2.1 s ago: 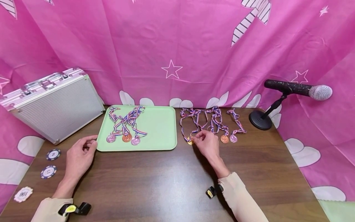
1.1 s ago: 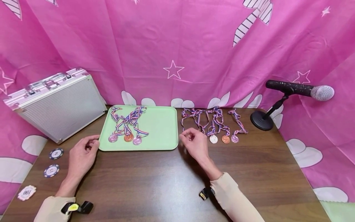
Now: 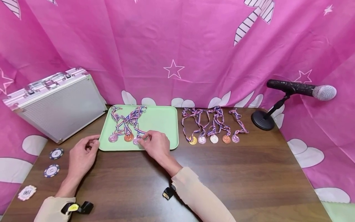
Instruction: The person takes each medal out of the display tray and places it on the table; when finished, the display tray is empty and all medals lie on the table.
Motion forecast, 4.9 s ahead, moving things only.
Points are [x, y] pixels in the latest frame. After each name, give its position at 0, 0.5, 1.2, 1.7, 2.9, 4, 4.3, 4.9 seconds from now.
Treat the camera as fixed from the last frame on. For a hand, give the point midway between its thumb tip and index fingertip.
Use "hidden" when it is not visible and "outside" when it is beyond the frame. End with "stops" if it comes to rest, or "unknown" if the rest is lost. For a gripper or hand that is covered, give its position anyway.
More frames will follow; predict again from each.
silver medal with striped ribbon: [136, 141] [137, 140] [141, 140] [146, 132] [167, 92] [189, 79] [220, 74] [245, 93]
right hand: [135, 139] [132, 138] [135, 138] [142, 126] [165, 86] [189, 74] [219, 69] [241, 90]

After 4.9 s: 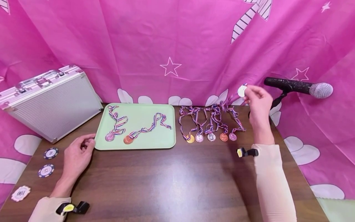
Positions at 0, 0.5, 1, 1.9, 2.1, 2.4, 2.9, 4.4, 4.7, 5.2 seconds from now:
silver medal with striped ribbon: [242, 91] [233, 126] [219, 141] [220, 145] stops
bronze medal with striped ribbon: [128, 139] [128, 139] [128, 139] [128, 139] [128, 139] [128, 139] [128, 139] [130, 140] [129, 140] [141, 137]
right hand: [238, 88] [227, 123] [215, 138] [218, 145] [216, 145] [206, 144] [178, 142] [119, 140] [120, 140] [133, 139]

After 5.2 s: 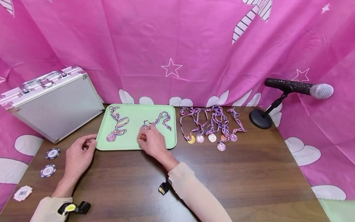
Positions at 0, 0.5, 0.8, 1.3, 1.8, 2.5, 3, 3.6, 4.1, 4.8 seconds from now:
bronze medal with striped ribbon: [143, 138] [145, 136] [144, 136] [145, 137] [164, 119] [240, 88] [259, 96] [245, 138] [244, 144] [244, 144]
right hand: [134, 139] [139, 135] [139, 135] [143, 132] [162, 116] [236, 85] [257, 95] [240, 135] [240, 142] [240, 137]

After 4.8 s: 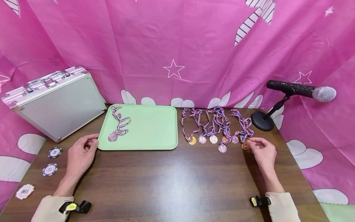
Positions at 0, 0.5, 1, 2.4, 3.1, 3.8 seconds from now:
silver medal with striped ribbon: [113, 138] [113, 138] [113, 138] [113, 138] [113, 138] [123, 138]
right hand: [241, 139] [215, 138] [177, 142] [112, 137] [107, 136] [117, 135]

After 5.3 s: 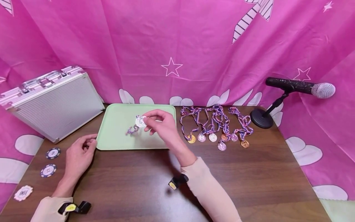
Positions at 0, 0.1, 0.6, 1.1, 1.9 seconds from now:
silver medal with striped ribbon: [141, 121] [147, 119] [192, 97] [202, 104] [199, 143]
right hand: [139, 118] [145, 116] [188, 95] [199, 103] [196, 140]

